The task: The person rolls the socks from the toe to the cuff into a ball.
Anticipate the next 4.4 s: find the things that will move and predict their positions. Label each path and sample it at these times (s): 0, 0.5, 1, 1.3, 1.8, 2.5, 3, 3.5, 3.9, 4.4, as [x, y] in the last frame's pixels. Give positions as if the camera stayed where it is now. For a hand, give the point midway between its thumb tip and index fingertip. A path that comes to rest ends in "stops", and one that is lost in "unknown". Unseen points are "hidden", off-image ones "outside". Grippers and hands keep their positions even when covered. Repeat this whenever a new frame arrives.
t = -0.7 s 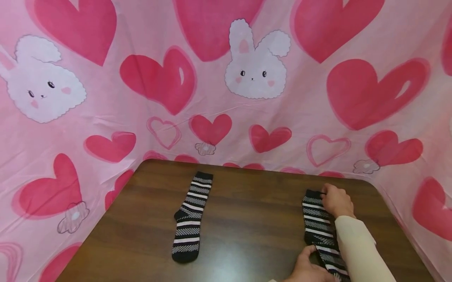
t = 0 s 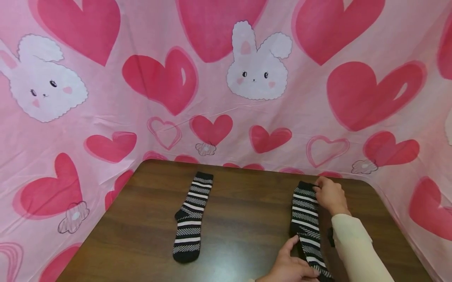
black and white striped sock: [306, 227] [263, 222] [250, 219] [250, 220] [247, 223] [244, 208] stops
left hand: [311, 259] [264, 252] [254, 254] [253, 261] [250, 266] [206, 247] [176, 254] [179, 251] [181, 246] [183, 242]
right hand: [317, 189] [276, 180] [266, 179] [266, 184] [264, 189] [246, 182] [218, 179] [211, 177] [210, 179] [206, 174]

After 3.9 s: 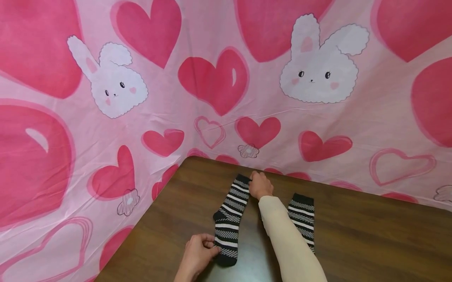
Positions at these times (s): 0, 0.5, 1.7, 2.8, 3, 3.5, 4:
black and white striped sock: [230, 217] [230, 217] [294, 233] [299, 242] [299, 243] stops
left hand: [218, 248] [220, 245] [289, 263] [299, 281] outside [291, 273] outside
right hand: [250, 183] [247, 178] [302, 179] [309, 199] [308, 200] [315, 194] [323, 279]

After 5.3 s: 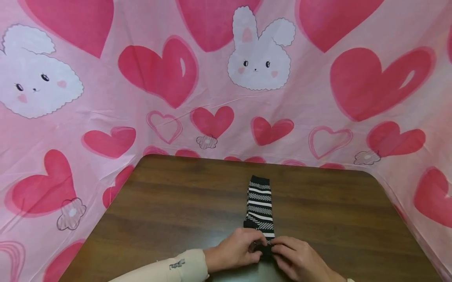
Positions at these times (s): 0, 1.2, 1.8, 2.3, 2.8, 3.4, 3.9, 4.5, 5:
left hand: [264, 254] [261, 261] [259, 241] [261, 248] [258, 249] [261, 243] [259, 242] [257, 241] [258, 245]
right hand: [272, 260] [269, 262] [269, 243] [267, 240] [269, 251] [267, 249] [267, 246] [265, 240] [267, 248]

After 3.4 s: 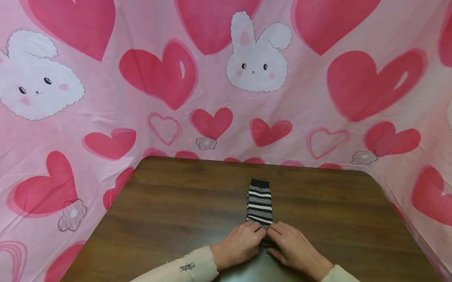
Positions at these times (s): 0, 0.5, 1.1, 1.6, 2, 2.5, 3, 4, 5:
black and white striped sock: [260, 211] [263, 222] [262, 219] [262, 218] [262, 217] [262, 224] [262, 222] [261, 221] [263, 233]
black and white striped sock: [260, 210] [263, 220] [262, 217] [262, 216] [262, 215] [262, 223] [262, 221] [261, 220] [263, 233]
left hand: [261, 242] [259, 242] [257, 240] [257, 244] [258, 241] [259, 238] [259, 233] [253, 245] [258, 233]
right hand: [267, 248] [267, 245] [265, 239] [267, 247] [266, 245] [267, 240] [265, 232] [266, 246] [269, 239]

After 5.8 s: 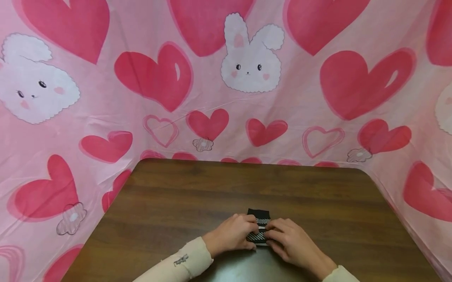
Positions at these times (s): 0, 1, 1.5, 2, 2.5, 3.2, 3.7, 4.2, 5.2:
black and white striped sock: [259, 232] [260, 232] [259, 233] [259, 233] [261, 232] [263, 232] [261, 214] [262, 224] [266, 213]
black and white striped sock: [259, 232] [260, 232] [259, 233] [259, 233] [261, 232] [263, 232] [261, 214] [262, 224] [266, 213]
left hand: [257, 245] [257, 237] [254, 229] [256, 231] [255, 240] [259, 233] [260, 217] [262, 225] [263, 214]
right hand: [266, 242] [265, 241] [264, 233] [264, 232] [265, 237] [264, 238] [265, 217] [267, 210] [273, 204]

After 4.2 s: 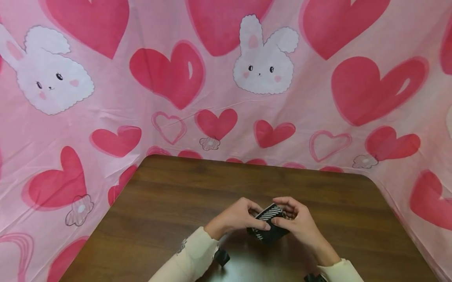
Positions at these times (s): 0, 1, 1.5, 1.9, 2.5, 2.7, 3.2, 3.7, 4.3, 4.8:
black and white striped sock: [269, 224] [273, 214] [275, 214] [278, 211] [278, 212] [278, 217] [268, 230] [266, 228] [274, 221] [277, 227]
black and white striped sock: [269, 224] [273, 214] [275, 214] [278, 211] [278, 212] [278, 217] [268, 230] [266, 228] [274, 221] [277, 227]
left hand: [269, 225] [270, 214] [271, 214] [272, 203] [269, 206] [270, 205] [272, 211] [266, 207] [268, 213] [270, 224]
right hand: [274, 211] [280, 205] [279, 209] [280, 207] [285, 208] [281, 213] [271, 226] [269, 217] [280, 217] [281, 220]

